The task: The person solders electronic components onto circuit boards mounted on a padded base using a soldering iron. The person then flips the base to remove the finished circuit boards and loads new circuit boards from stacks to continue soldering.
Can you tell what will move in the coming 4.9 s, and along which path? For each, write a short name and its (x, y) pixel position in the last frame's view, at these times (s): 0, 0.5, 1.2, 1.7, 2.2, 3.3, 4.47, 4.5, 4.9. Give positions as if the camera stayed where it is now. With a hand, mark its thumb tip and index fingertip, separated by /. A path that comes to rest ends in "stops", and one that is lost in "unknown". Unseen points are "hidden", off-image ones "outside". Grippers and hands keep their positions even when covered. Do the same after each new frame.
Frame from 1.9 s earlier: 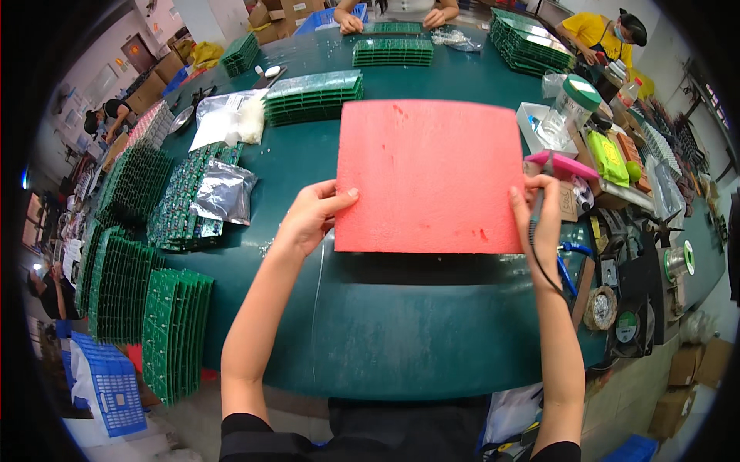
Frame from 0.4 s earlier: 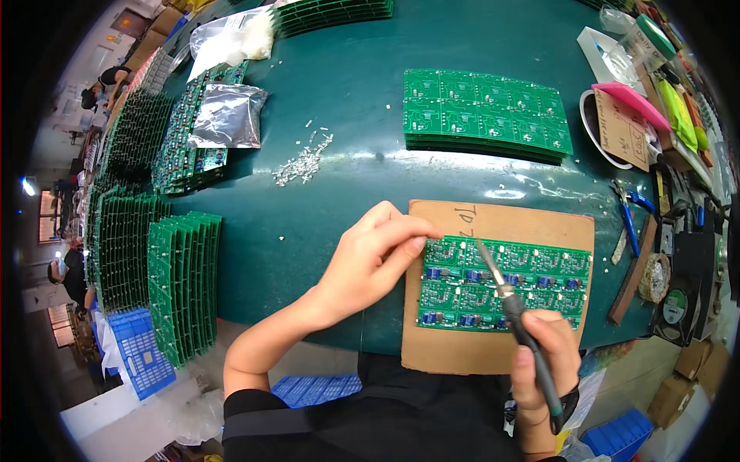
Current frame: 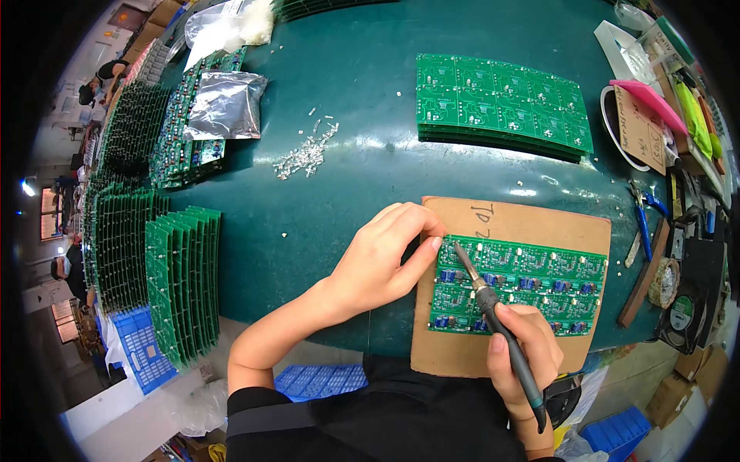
soldering iron: (494, 315) (532, 323) (554, 327) (561, 322) (599, 330) (644, 328) (634, 354) (637, 350) (520, 360)
left hand: (434, 241)/(434, 235) (443, 251)/(444, 241) (475, 252)/(479, 240) (506, 256)/(513, 246) (526, 260)/(534, 251) (571, 266)/(582, 257) (555, 259)/(565, 250) (544, 258)/(555, 247) (419, 285)/(424, 284)
right hand: (494, 333)/(503, 306) (526, 347)/(540, 321) (551, 349)/(561, 323) (559, 337)/(569, 314) (597, 347)/(603, 324) (642, 349)/(646, 333) (632, 338)/(643, 325) (631, 345)/(643, 330) (517, 379)/(527, 362)

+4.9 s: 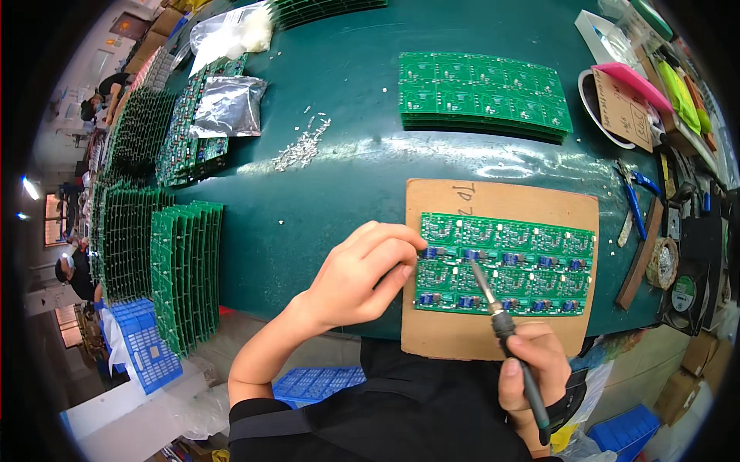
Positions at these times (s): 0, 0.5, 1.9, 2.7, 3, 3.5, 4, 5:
soldering iron: (509, 335) (468, 335) (542, 345) (573, 345) (568, 341) (596, 344) (632, 336) hidden
green circuit board panel: (505, 266) (505, 266) (505, 266) (505, 266) (505, 266) (505, 266) (505, 266) (150, 235)
left hand: (405, 262)/(409, 259) (409, 267)/(410, 265) (484, 278)/(491, 270) (519, 279)/(529, 273) (520, 276)/(531, 273) (553, 281)/(562, 276) (547, 285)/(560, 282) (170, 305)/(168, 318)
right hand: (507, 356)/(516, 337) (468, 348)/(472, 331) (543, 363)/(551, 346) (572, 361)/(577, 345) (567, 356)/(573, 340) (596, 359)/(600, 345) (632, 347)/(637, 333) (672, 294)/(674, 269)

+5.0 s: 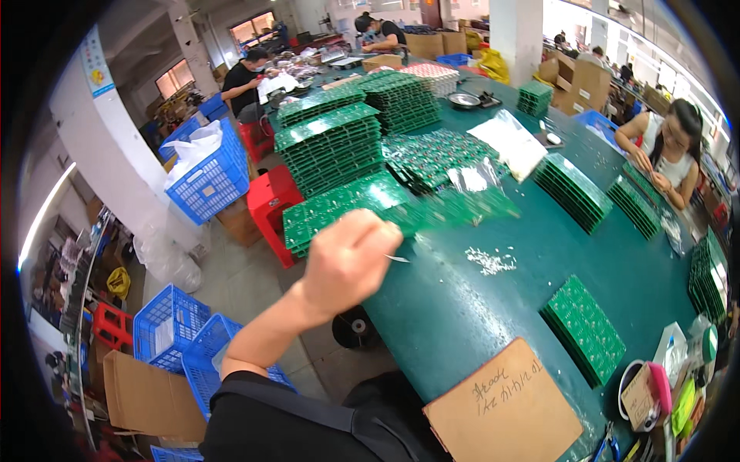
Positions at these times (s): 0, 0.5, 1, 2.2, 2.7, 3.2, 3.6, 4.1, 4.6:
pink foam pad with cardboard backing: (504, 410) (504, 410) (503, 417) (598, 312) (588, 317) (530, 421) (508, 421) stops
soldering iron: hidden hidden hidden (634, 373) (622, 371) (622, 426) (566, 452) (577, 449) (511, 411)
green circuit board panel: (445, 213) (339, 202) (350, 206) stops
green circuit board panel: (585, 326) (585, 326) (585, 326) hidden hidden (564, 387) (518, 417) stops
thin solder wire: (397, 259) (336, 241) hidden (492, 311) (484, 310) (459, 330) (431, 348) (521, 350) (515, 358)
left hand: (390, 240)/(390, 245) (324, 225)/(327, 226) (347, 239)/(346, 231) (562, 271)/(565, 264) (556, 286)/(552, 276) (512, 339)/(535, 331) (479, 355)/(490, 368) (512, 340)/(518, 344) (504, 354)/(508, 351)
right hand: outside outside outside (630, 363)/(641, 362) (618, 362)/(628, 360) (598, 446)/(603, 444) outside outside/(565, 452) (502, 421)/(519, 411)

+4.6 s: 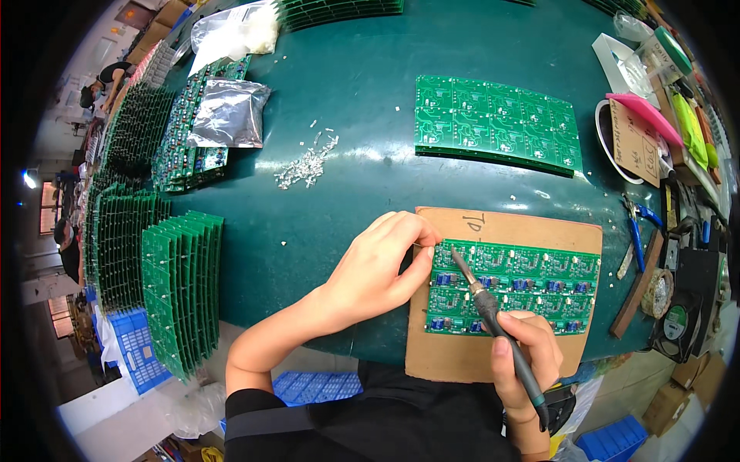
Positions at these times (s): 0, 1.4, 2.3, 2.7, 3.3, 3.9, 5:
soldering iron: (494, 320) (553, 325) (591, 329) (583, 322) (612, 329) (603, 322) (632, 354)
left hand: (425, 252)/(425, 246) (467, 257)/(473, 249) (507, 261)/(513, 252) (540, 261)/(544, 253) (543, 265)/(551, 255) (560, 259)/(565, 249) (567, 270)/(569, 259)
right hand: (494, 338)/(503, 315) (553, 348)/(563, 328) (593, 349)/(598, 330) (584, 337)/(591, 321) (614, 346)/(616, 329) (605, 335)/(608, 320) (625, 356)/(638, 343)

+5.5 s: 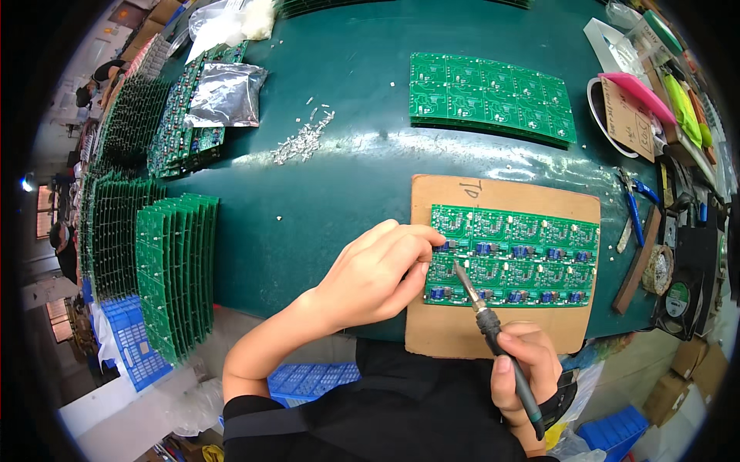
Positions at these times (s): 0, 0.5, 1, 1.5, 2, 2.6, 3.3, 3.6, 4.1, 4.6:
soldering iron: (495, 334) (479, 330) (518, 333) (552, 339) (547, 333) (574, 332) (599, 335) (597, 329) (638, 338) hidden
green circuit board panel: (511, 258) (511, 258) (511, 258) (511, 258) (511, 258) (511, 258) (511, 258) (511, 258) (511, 258) (516, 279)
left hand: (417, 262)/(421, 258) (418, 262)/(421, 259) (460, 267)/(466, 260) (477, 274)/(482, 262) (498, 269)/(506, 264) (529, 269)/(539, 264) (559, 273)/(569, 267) (556, 270)/(564, 266) (549, 267)/(564, 262) (496, 258)/(489, 238)
right hand: (496, 355)/(505, 335) (482, 352)/(489, 333) (523, 352)/(531, 334) (555, 360)/(560, 344) (548, 350)/(555, 334) (577, 349)/(581, 332) (604, 351)/(606, 336) (602, 346)/(603, 332) (635, 326)/(645, 313) (584, 291)/(595, 291)

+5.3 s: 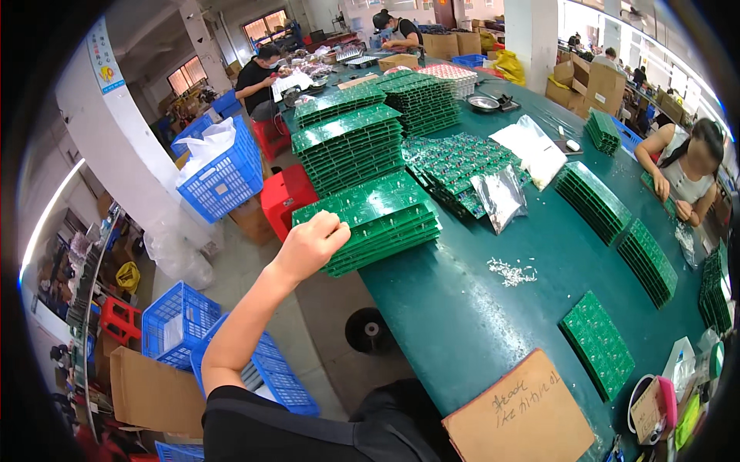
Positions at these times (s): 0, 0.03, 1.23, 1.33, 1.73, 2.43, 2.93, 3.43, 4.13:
pink foam pad with cardboard backing: (520, 416) (520, 416) (544, 435) (566, 429) (609, 338) (615, 333) (528, 436) (527, 430) (537, 418)
soldering iron: hidden hidden outside outside (645, 402) (644, 410) outside outside (530, 429)
green circuit board panel: (599, 342) (599, 342) (599, 342) (599, 342) hidden hidden (545, 425) (537, 427) (545, 418)
thin solder wire: hidden hidden hidden hidden (505, 325) (503, 326) (462, 363) (458, 362) hidden
left hand: (336, 231)/(341, 227) (338, 232)/(343, 228) (511, 369)/(538, 362) (534, 364)/(552, 351) (582, 300)/(583, 289) (571, 302)/(572, 293) (511, 367)/(522, 378) (501, 366)/(510, 384) (527, 364)/(539, 361)

